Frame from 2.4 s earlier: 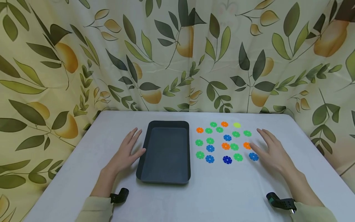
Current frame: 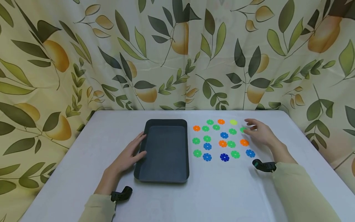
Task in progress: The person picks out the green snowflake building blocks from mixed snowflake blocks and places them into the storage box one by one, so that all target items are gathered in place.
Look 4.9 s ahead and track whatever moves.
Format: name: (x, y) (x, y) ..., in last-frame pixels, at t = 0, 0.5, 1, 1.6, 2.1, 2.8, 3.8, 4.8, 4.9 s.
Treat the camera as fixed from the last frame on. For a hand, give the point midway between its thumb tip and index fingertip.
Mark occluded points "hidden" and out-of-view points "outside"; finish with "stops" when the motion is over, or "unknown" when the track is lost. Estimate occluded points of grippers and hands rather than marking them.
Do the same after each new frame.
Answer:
green snowflake block: (242, 129) (242, 129) (244, 130) (245, 130) (244, 130) (234, 125) (202, 126) (173, 126) (171, 125)
right hand: (250, 125) (249, 128) (249, 128) (250, 130) (248, 129) (238, 124) (208, 125) (179, 124) (177, 124)

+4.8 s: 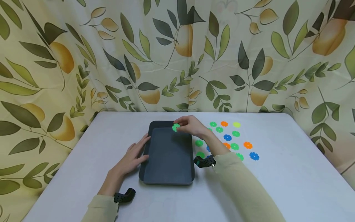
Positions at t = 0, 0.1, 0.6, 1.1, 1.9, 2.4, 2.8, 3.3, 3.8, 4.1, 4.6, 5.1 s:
green snowflake block: (176, 128) (175, 127) (170, 127) (164, 129) (161, 132) (158, 132) stops
right hand: (182, 126) (180, 126) (176, 127) (170, 128) (168, 131) (166, 131) (167, 130) (166, 130) (166, 129) (167, 128) (172, 123) (183, 120)

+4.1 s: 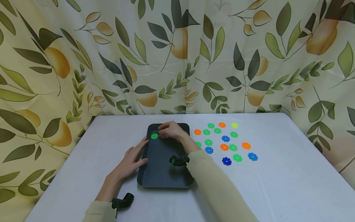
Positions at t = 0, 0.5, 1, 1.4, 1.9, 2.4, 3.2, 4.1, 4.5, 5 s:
right hand: (165, 131) (169, 125) (180, 122) (192, 123) (203, 127) (214, 130) (229, 139) (241, 152) (242, 156) (242, 157)

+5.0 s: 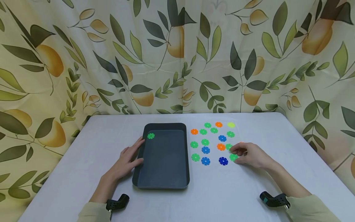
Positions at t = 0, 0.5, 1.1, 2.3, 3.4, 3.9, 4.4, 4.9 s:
green snowflake block: (234, 158) (235, 158) (233, 156) (197, 135) (167, 132) (157, 136) (151, 140) (151, 142)
right hand: (238, 156) (239, 158) (237, 155) (203, 132) (174, 131) (164, 134) (159, 138) (158, 141)

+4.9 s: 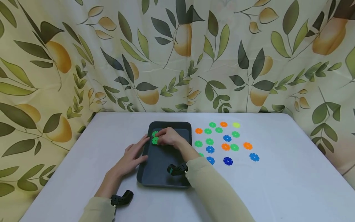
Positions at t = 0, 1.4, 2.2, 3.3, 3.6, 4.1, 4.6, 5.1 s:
right hand: (163, 139) (165, 137) (169, 130) (192, 127) (200, 127) (211, 129) (217, 130) (217, 133)

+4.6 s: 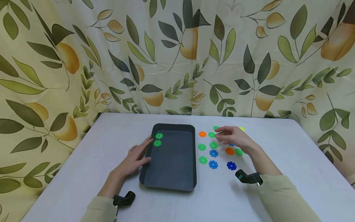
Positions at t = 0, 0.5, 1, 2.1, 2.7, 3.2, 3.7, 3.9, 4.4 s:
green snowflake block: (214, 146) (214, 146) (214, 146) (214, 146) (214, 145) (214, 144) (209, 139) (206, 137) (194, 134)
right hand: (221, 134) (221, 137) (219, 140) (219, 144) (219, 144) (219, 141) (215, 136) (211, 134) (200, 131)

